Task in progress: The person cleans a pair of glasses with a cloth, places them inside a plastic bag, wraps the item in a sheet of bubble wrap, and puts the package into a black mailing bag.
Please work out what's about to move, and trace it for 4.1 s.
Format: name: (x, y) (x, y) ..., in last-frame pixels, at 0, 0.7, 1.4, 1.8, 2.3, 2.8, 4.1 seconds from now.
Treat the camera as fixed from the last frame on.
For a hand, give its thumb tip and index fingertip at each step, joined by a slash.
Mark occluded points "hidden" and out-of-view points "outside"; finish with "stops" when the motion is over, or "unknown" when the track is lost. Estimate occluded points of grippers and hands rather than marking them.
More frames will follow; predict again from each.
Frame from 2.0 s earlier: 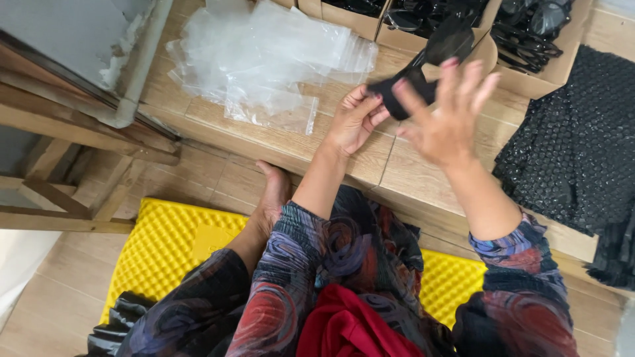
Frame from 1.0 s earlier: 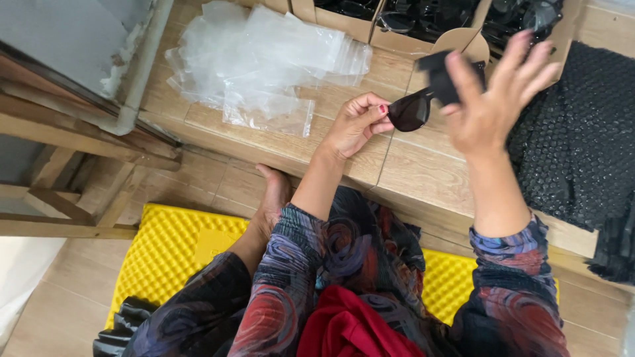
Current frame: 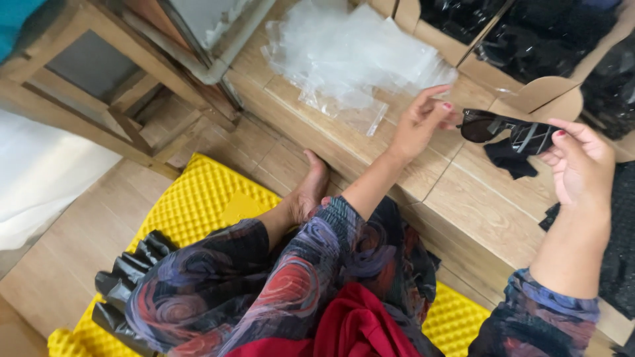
black sunglasses: (507, 131) (524, 112) (538, 109) (506, 117) (492, 119) (507, 117) (470, 126)
clear plastic bag: hidden (414, 67) (443, 95) (443, 79) (438, 115) (427, 97) (432, 96)
left hand: (447, 106)/(450, 89) (404, 72)/(409, 67) (442, 123)/(425, 97) (442, 122)/(393, 80) (439, 134)/(444, 116) (428, 115)/(417, 84) (435, 121)/(431, 113)
right hand: (555, 133)/(552, 122) (571, 124)/(570, 112) (586, 125)/(584, 115) (554, 127)/(554, 116) (536, 132)/(536, 121) (540, 139)/(544, 119) (504, 147)/(510, 133)

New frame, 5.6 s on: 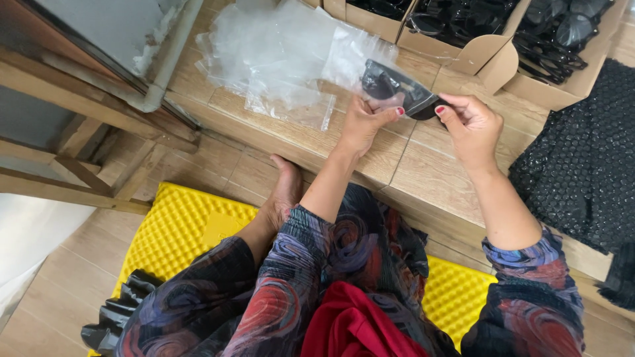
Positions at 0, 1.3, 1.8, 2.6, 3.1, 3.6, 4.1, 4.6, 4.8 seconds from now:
black sunglasses: (405, 92) (393, 86) (385, 99) (414, 116) (374, 79) (377, 86) stops
clear plastic bag: (382, 77) (395, 92) (391, 102) (418, 107) (379, 77) (379, 83) stops
black bubble wrap sheet: (585, 159) (585, 159) (585, 159) (585, 159) (589, 149) outside (423, 123) (307, 110) (305, 104)
left hand: (405, 112)/(391, 87) (420, 139)/(403, 90) (376, 93)/(369, 86) (367, 89)/(375, 97) (343, 55)/(345, 63) (474, 123)/(475, 104) (414, 129)/(402, 133) (283, 123)/(278, 109) (300, 129)/(296, 118)
right hand: (436, 107)/(441, 93) (419, 111)/(431, 104) (469, 96)/(463, 76) (495, 84)/(491, 79) (592, 182)/(609, 171) outside (448, 184)/(448, 165) (426, 76)/(420, 57) (400, 82)/(399, 55)

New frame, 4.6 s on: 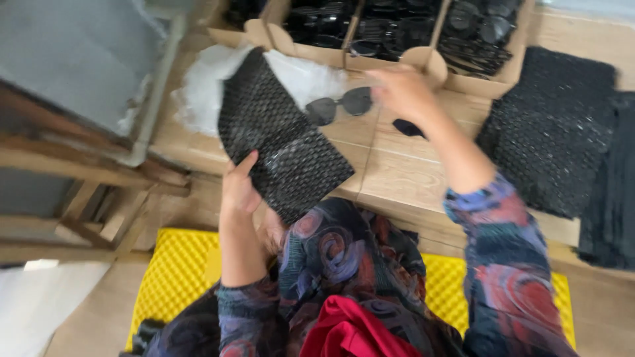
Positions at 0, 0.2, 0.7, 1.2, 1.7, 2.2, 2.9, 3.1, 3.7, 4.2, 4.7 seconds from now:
black sunglasses: (338, 105) (338, 105) (338, 105) (338, 105) (338, 105) (335, 104) (475, 16) (479, 17) (347, 129) (342, 137) (343, 143)
clear plastic bag: (341, 102) (341, 102) (341, 102) (341, 102) (341, 102) (339, 101) (477, 24) (481, 27) (351, 128) (350, 134) (348, 137)
black bubble wrap sheet: (278, 139) (274, 133) (485, 111) (551, 111) (437, 129) (314, 193) (345, 108) (351, 94) (344, 115) stops
left hand: (256, 154)/(251, 143) (271, 157)/(267, 148) (472, 134)/(465, 128) (531, 106)/(528, 89) (400, 152)/(402, 114) (284, 213)/(274, 169) (325, 124)/(334, 83) (314, 123)/(320, 87) (292, 145)/(283, 118) (323, 153)/(316, 128) (325, 164)/(313, 140)
right hand: (374, 91)/(365, 76) (352, 100)/(346, 77) (531, 137)/(572, 88) (595, 137)/(633, 94) (478, 164)/(501, 109) (361, 94)/(354, 78) (498, 45)/(508, 43) (497, 53)/(504, 49) (376, 128)/(372, 117) (378, 110)/(373, 96) (385, 94)/(377, 107)

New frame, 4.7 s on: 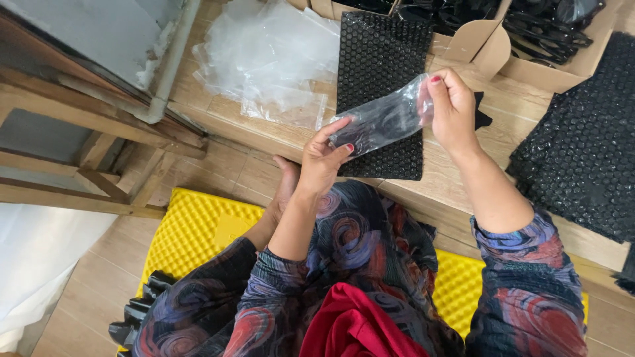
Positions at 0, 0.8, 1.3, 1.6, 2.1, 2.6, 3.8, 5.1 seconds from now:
clear plastic bag: (382, 120) (371, 129) (378, 130) (379, 132) (380, 114) hidden hidden hidden
black bubble wrap sheet: (383, 92) (383, 92) (383, 92) (383, 92) (384, 86) (386, 84) (385, 93) (393, 120)
left hand: (352, 147)/(343, 119) (347, 146)/(342, 112) (340, 169)/(339, 137) (351, 171)/(357, 160) (358, 133)/(354, 125) (361, 116)/(359, 111) (365, 131)/(362, 110) (366, 112)/(372, 120)
right hand: (433, 75)/(421, 90) (401, 118)/(401, 98) (412, 128)/(410, 121) (411, 130)/(407, 121) (410, 118)/(409, 108) (412, 117)/(412, 99) (394, 140)/(391, 111) (414, 123)/(410, 125)

